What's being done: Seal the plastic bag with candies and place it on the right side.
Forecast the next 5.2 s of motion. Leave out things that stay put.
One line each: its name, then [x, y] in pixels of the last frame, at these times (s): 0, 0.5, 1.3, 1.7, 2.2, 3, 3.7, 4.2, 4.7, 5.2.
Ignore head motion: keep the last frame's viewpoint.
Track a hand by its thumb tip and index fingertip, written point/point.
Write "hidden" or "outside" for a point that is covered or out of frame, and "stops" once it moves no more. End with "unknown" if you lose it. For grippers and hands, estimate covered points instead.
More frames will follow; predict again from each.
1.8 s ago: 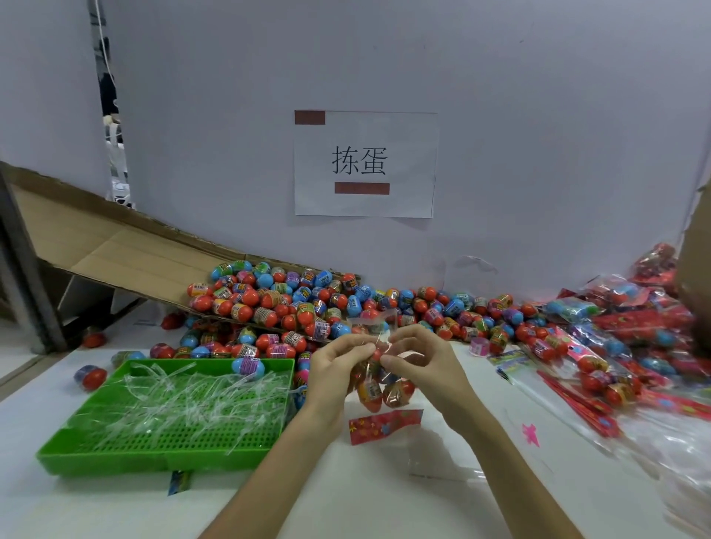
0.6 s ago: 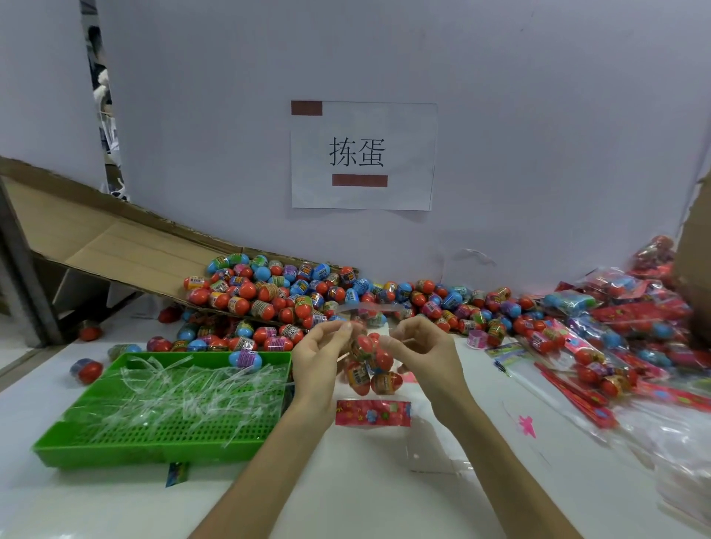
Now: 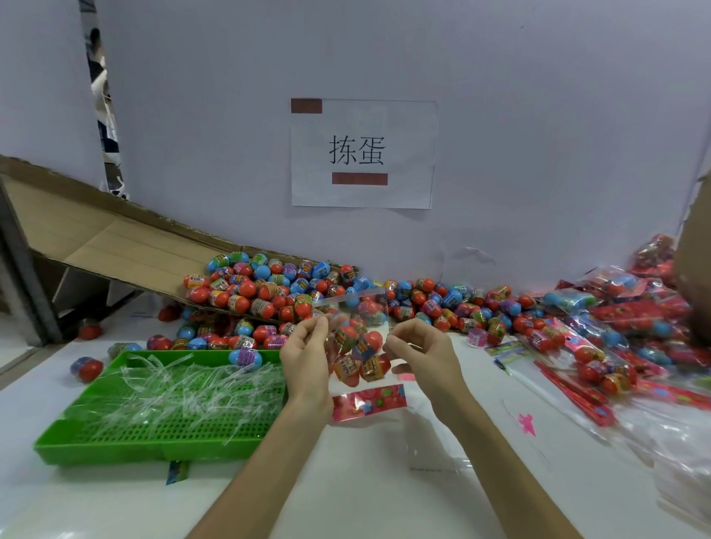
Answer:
clear candy bag with red header: [360, 358] [371, 371] [387, 393] [385, 397] [387, 399] [366, 390] hidden hidden [371, 373] [378, 371]
thin clear adhesive backing strip: hidden hidden hidden hidden [410, 327] [366, 236] [196, 394] hidden hidden hidden
left hand: [323, 321]/[334, 317] [353, 326]/[362, 318] [383, 341]/[393, 323] [381, 341]/[398, 330] [384, 340]/[399, 328] [348, 330]/[359, 327] unknown
right hand: [387, 338]/[387, 338] [380, 337]/[381, 329] [387, 328]/[390, 324] [389, 330]/[390, 328] [414, 317]/[412, 322] [356, 245]/[356, 245] [207, 397]/[203, 382] [237, 393]/[262, 415] [405, 306]/[391, 308] [393, 339]/[388, 345]

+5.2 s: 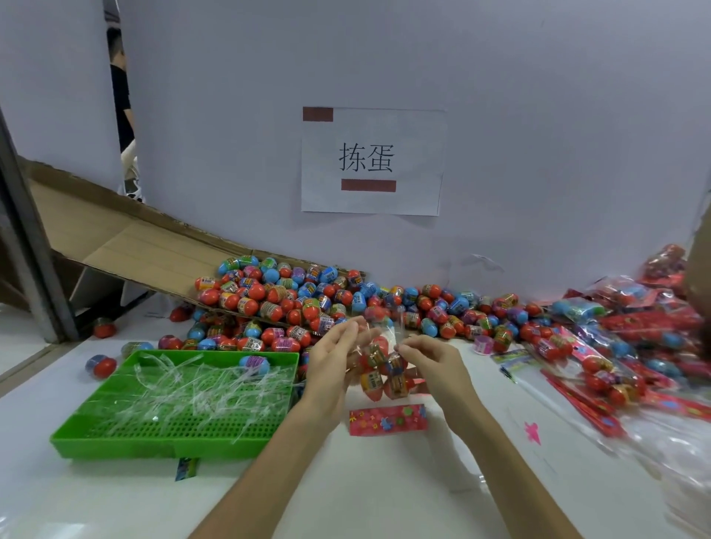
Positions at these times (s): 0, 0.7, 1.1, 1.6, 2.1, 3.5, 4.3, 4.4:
clear candy bag with red header: [383, 376] [381, 377] [385, 369] [399, 367] [400, 371] [403, 376] [411, 371] [411, 372]
left hand: [357, 323]/[369, 321] [375, 349]/[378, 346] [371, 329]/[382, 329] [391, 331]/[396, 317] [391, 344]/[398, 322] [388, 349]/[381, 351] [382, 346]/[372, 359] [380, 347]/[372, 363]
right hand: [399, 344]/[394, 350] [389, 338]/[387, 333] [401, 335]/[395, 330] [413, 331]/[400, 324] [405, 340]/[398, 332] [420, 347]/[429, 347] [430, 343]/[435, 347] [430, 343]/[434, 346]

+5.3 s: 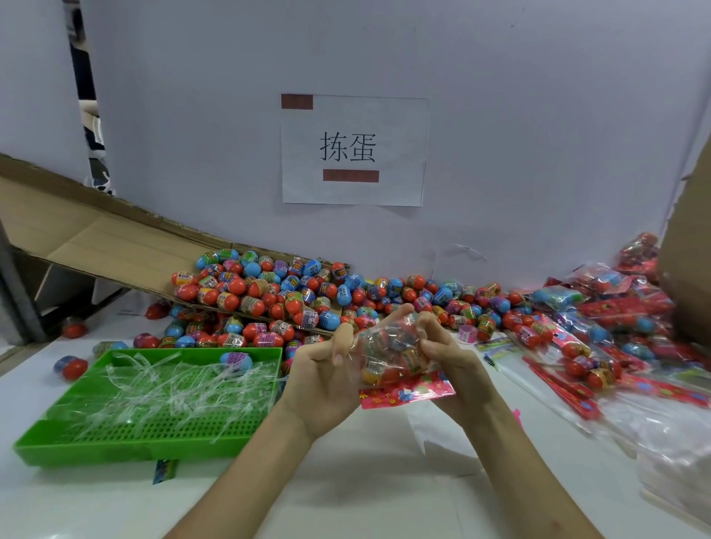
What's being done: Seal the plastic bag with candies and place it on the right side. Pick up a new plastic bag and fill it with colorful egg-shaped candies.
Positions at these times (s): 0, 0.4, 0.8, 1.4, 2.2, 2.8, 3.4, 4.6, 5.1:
clear candy bag with red header: [396, 359] [373, 343] [347, 328] [347, 338] [367, 343] [379, 360] [381, 370] [385, 347] [410, 354]
left hand: [364, 350]/[361, 347] [342, 333]/[338, 348] [322, 317]/[321, 330] [327, 323]/[327, 332] [347, 312]/[370, 318] [373, 330]/[372, 324] [371, 338]/[376, 342] [387, 362]/[383, 349] [358, 333]/[356, 327]
right hand: [414, 346]/[406, 326] [402, 334]/[390, 296] [392, 356]/[345, 312] [369, 374]/[342, 315] [369, 351]/[360, 325] [383, 338]/[376, 328] [382, 348]/[384, 339] [403, 329]/[406, 329] [419, 334]/[420, 327]

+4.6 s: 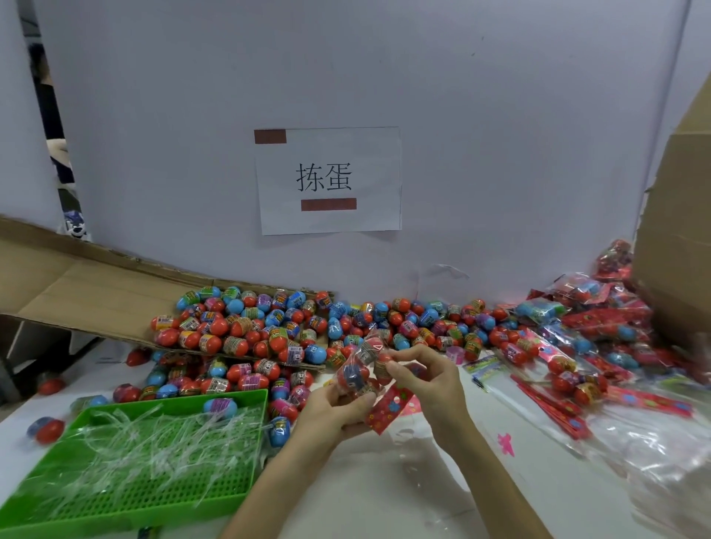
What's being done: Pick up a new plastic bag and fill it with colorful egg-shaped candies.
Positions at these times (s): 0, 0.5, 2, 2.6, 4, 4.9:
clear candy bag with red header: [371, 381] [397, 387] hidden hidden hidden hidden
clear plastic bag with red header: [428, 456] [428, 456] [381, 429] [355, 392] [348, 361] [269, 376]
left hand: [374, 396]/[370, 382] [343, 368]/[342, 361] [383, 403]/[367, 390] [358, 388]/[360, 399] [344, 361]/[352, 345] [287, 346]/[295, 343]
right hand: [388, 362]/[390, 362] [404, 366]/[405, 357] [388, 390]/[382, 386] [383, 389]/[382, 348] [387, 364]/[376, 366] [300, 402]/[317, 357]

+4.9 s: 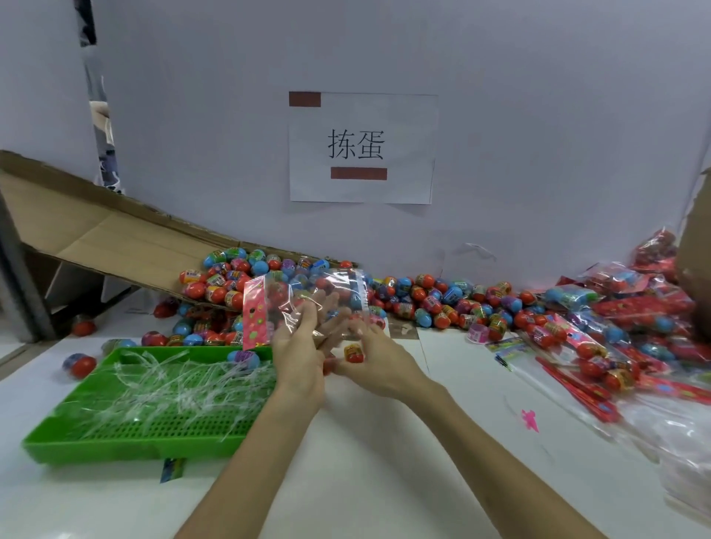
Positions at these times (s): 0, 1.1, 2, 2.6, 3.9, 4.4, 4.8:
handful of egg-shaped candies: hidden [359, 320] [373, 309] [361, 315] [357, 310] [348, 314] [340, 313]
left hand: [313, 303]/[321, 301] [295, 296]/[314, 295] [315, 298]/[324, 298] [315, 303]/[324, 301] [329, 306]/[331, 304] [347, 320]/[352, 317] [335, 316]/[345, 311]
right hand: [321, 361]/[339, 321] [350, 321]/[350, 311] [383, 287]/[359, 303] [373, 292]/[349, 304] [364, 304]/[372, 297] [355, 318]/[351, 300] [352, 322]/[347, 297]

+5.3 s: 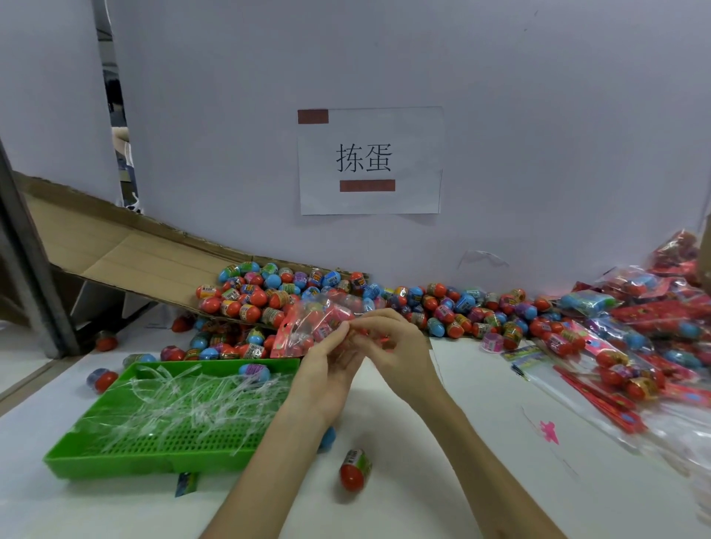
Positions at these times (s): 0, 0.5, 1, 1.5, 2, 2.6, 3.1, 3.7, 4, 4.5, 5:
clear plastic bag with red header: [318, 325] [303, 321] [303, 321] [301, 325] [322, 315] [317, 327] [318, 328] [335, 311] [352, 311] [400, 359] [399, 365]
handful of egg-shaped candies: [328, 328] [316, 320] [314, 320] [313, 323] [331, 324] [317, 332] [312, 330] [329, 309] [350, 308] [399, 353] [397, 368]
red and green egg candy: [354, 470] [355, 472] [347, 479] [369, 327] [380, 325] [353, 334] [339, 333] [363, 311] [385, 307] [421, 331] [409, 345]
left hand: [351, 325]/[367, 321] [327, 317]/[332, 314] [326, 316]/[330, 314] [325, 319]/[329, 319] [361, 329]/[363, 320] [347, 325]/[362, 320] [341, 322]/[356, 319] [326, 297]/[367, 308] [301, 301]/[364, 302] [363, 311]/[398, 333] [393, 355]/[396, 347]
right hand: [359, 336]/[349, 323] [361, 448]/[339, 437] [350, 464]/[325, 450] [367, 328]/[366, 316] [371, 318]/[376, 314] [364, 324]/[353, 312] [346, 334]/[340, 333] [381, 311]/[372, 311] [409, 305]/[398, 308] [439, 310]/[432, 314] [408, 316]/[404, 332]

